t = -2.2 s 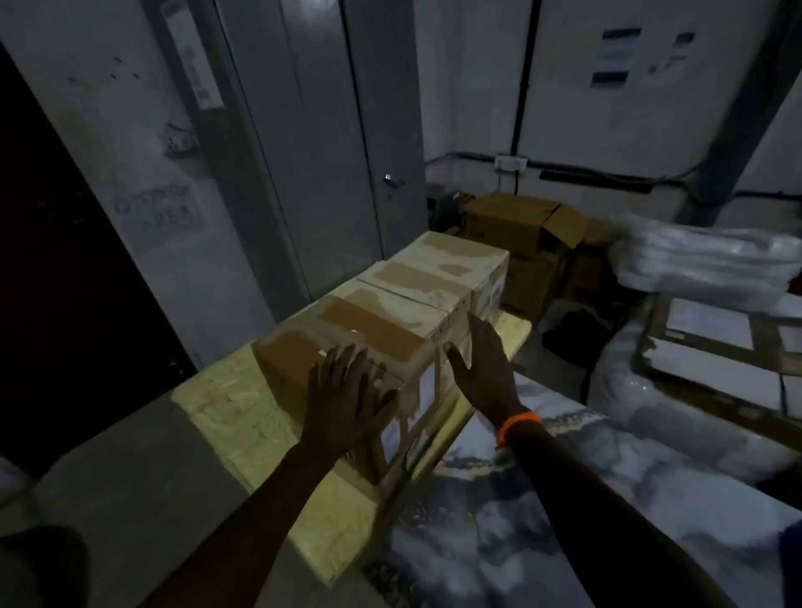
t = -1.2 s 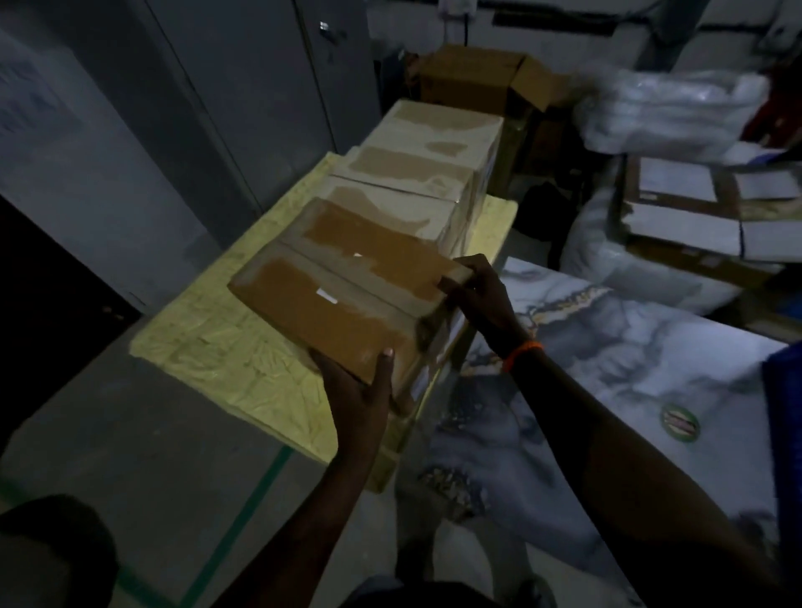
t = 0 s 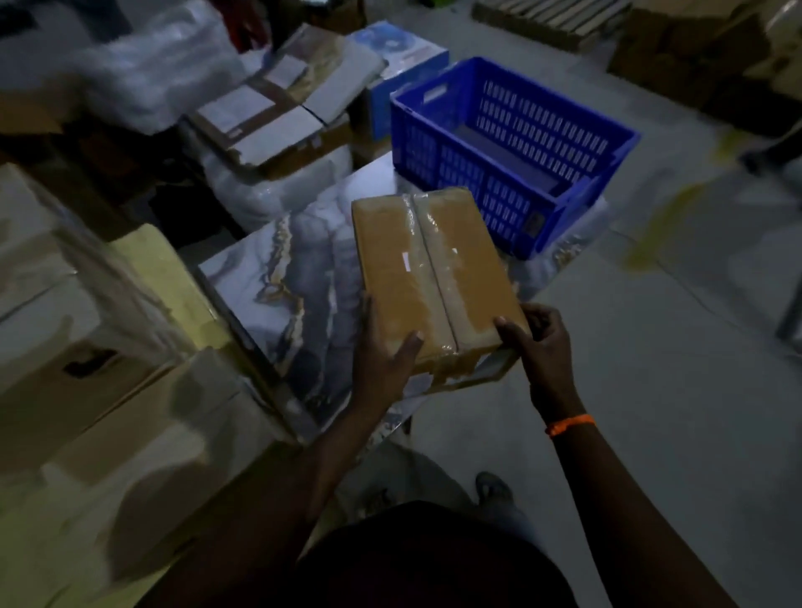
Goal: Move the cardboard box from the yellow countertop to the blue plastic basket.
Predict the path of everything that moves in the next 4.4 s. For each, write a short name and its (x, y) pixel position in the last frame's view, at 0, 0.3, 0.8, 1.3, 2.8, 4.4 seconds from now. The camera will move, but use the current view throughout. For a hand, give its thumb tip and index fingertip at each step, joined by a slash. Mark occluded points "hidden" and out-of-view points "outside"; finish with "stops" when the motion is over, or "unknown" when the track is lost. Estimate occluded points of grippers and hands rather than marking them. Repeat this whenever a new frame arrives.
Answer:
brown cardboard box with hazard labels: (435, 286) (429, 286) (423, 289) (428, 290) (428, 243) (418, 300)
left hand: (417, 334)/(369, 301) (411, 330)/(375, 285) (378, 331)/(363, 296) (382, 265)/(376, 260) (320, 272)/(333, 260) (351, 330)/(350, 331)
right hand: (500, 321)/(517, 312) (490, 320)/(515, 307) (482, 315)/(505, 303) (471, 264)/(483, 257) (521, 242)/(505, 236) (495, 317)/(478, 315)

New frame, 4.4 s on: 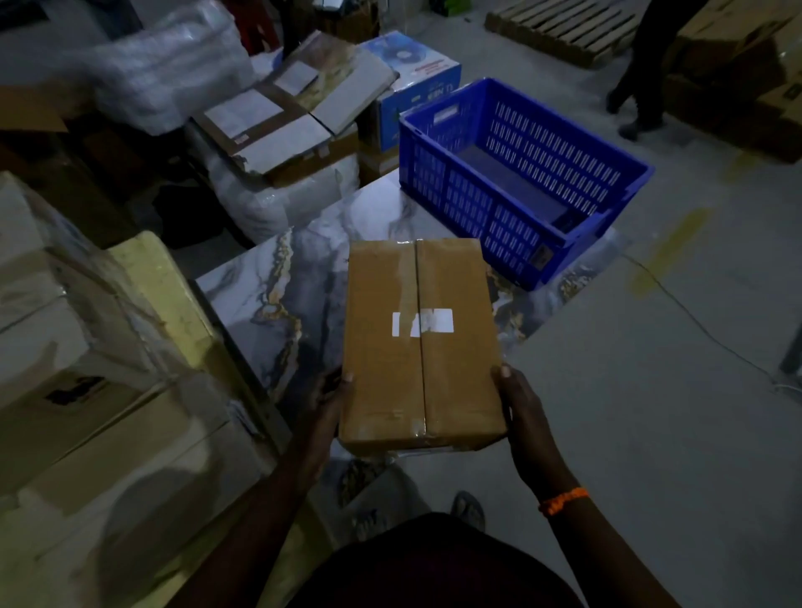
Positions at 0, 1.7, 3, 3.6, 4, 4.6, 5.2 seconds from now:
brown cardboard box with hazard labels: (420, 343) hidden (402, 293) (356, 294) (404, 331) (417, 340) (418, 339)

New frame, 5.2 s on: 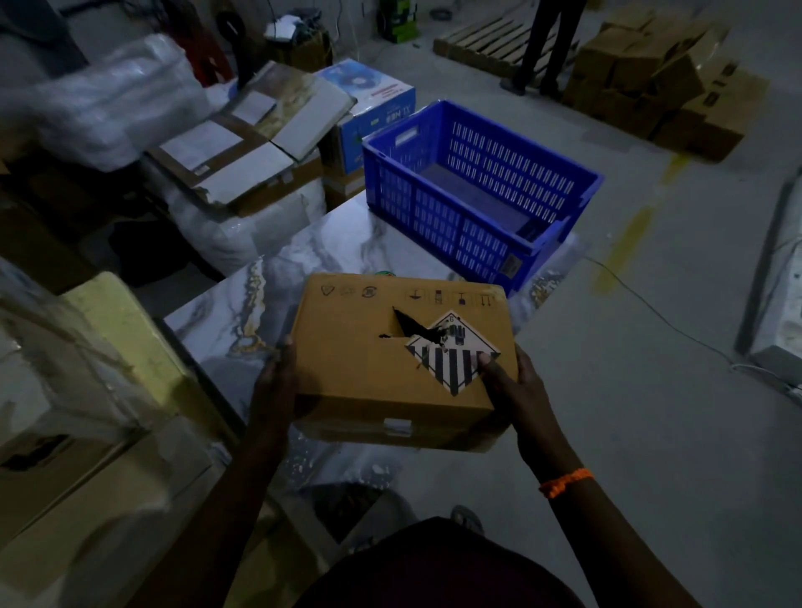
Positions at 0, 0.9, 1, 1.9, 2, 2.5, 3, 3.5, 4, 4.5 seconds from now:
brown cardboard box with hazard labels: (403, 357) (392, 304) (390, 303) (394, 306) (386, 306) (330, 332) (384, 340) (405, 355) (372, 313) (425, 311)
left hand: (289, 335)/(296, 347) (280, 334)/(290, 341) (279, 343)/(271, 340) (337, 285)/(303, 256) (310, 291)/(286, 267) (254, 296)/(248, 265) (300, 343)/(282, 315) (313, 363)/(303, 351) unknown
right hand: (481, 353)/(497, 334) (470, 285)/(482, 246) (443, 297)/(471, 254) (458, 283)/(471, 249) (443, 287)/(451, 246) (409, 351)/(449, 326) (469, 344)/(479, 334) (480, 352)/(506, 332) (451, 338)/(452, 331) (510, 322)/(503, 302)

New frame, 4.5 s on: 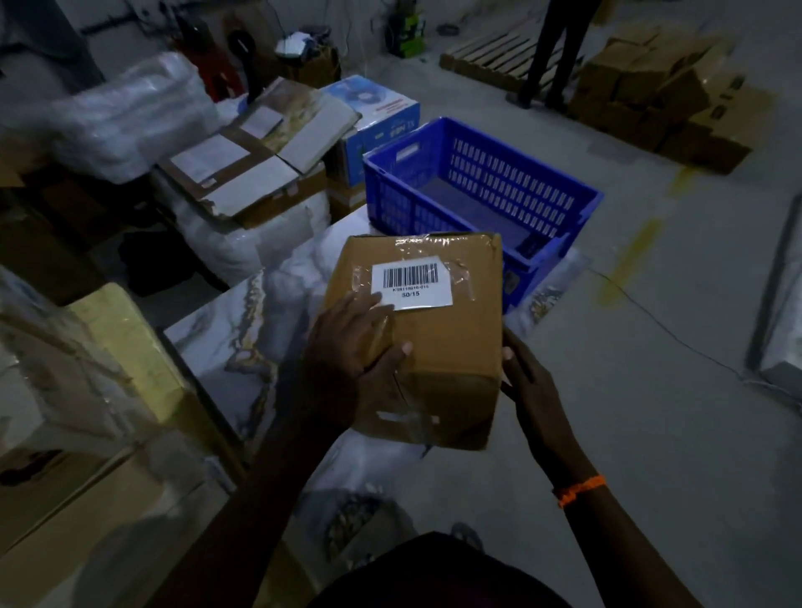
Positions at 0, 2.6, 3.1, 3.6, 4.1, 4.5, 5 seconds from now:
brown cardboard box with hazard labels: (416, 332) hidden hidden (467, 132) (435, 159) (441, 155) (439, 146)

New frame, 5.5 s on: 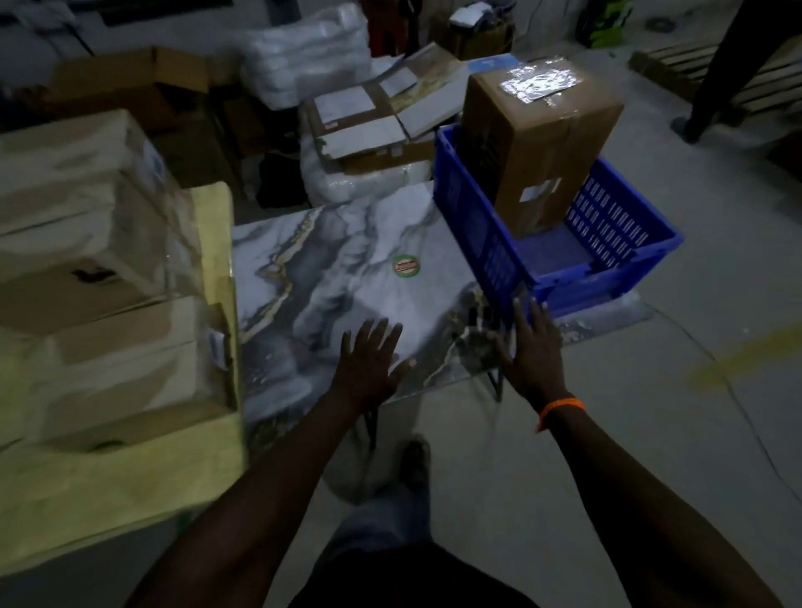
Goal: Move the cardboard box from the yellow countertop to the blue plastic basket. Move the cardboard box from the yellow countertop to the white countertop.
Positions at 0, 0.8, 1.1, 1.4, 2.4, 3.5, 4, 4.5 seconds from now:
pale PICO cardboard box: (132, 374) (132, 374) (173, 364) (170, 364) (312, 357) (363, 326) (359, 306) (363, 315)
left hand: (411, 360)/(397, 337) (88, 411)/(94, 390) (66, 412)/(50, 384) (46, 408)/(41, 385) (176, 382)/(186, 349) (264, 314)/(252, 280) (250, 308)/(253, 271) (227, 295)/(242, 298)
right hand: (491, 336)/(514, 304) (174, 395)/(203, 370) (151, 391)/(189, 362) (132, 378)/(145, 380) (299, 411)/(325, 400) (387, 313)/(419, 313) (383, 300)/(399, 296) (402, 351)/(400, 348)

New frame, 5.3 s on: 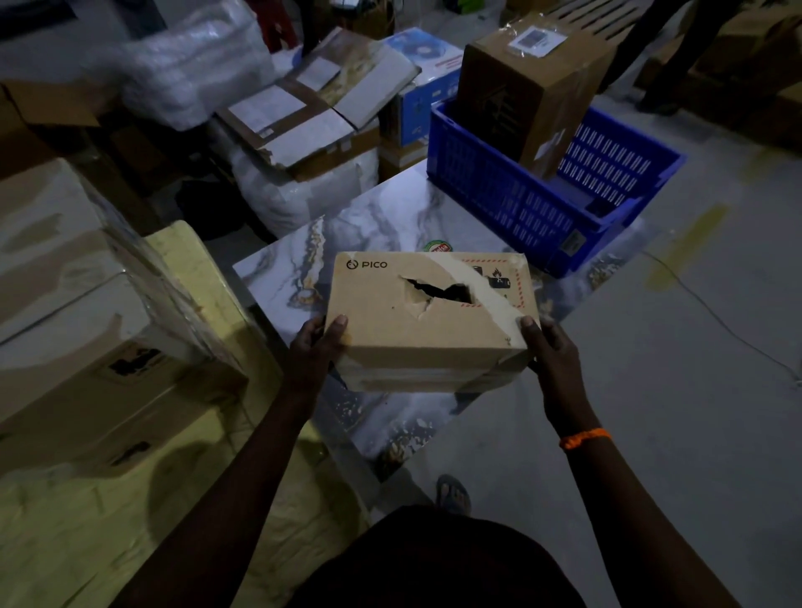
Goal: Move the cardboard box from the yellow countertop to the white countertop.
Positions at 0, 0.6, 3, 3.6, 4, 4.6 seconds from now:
pale PICO cardboard box: (430, 316) (435, 303) (401, 300) (396, 303) (443, 313) (453, 319)
left hand: (343, 320)/(341, 317) (343, 360)/(335, 322) (360, 328)/(356, 318) (370, 308)/(362, 291) (391, 339)/(365, 328) (394, 341)/(359, 304)
right hand: (525, 316)/(521, 315) (510, 347)/(528, 299) (439, 316)/(458, 292) (443, 322)/(464, 293) (541, 285)/(527, 285) (522, 356)/(536, 312)

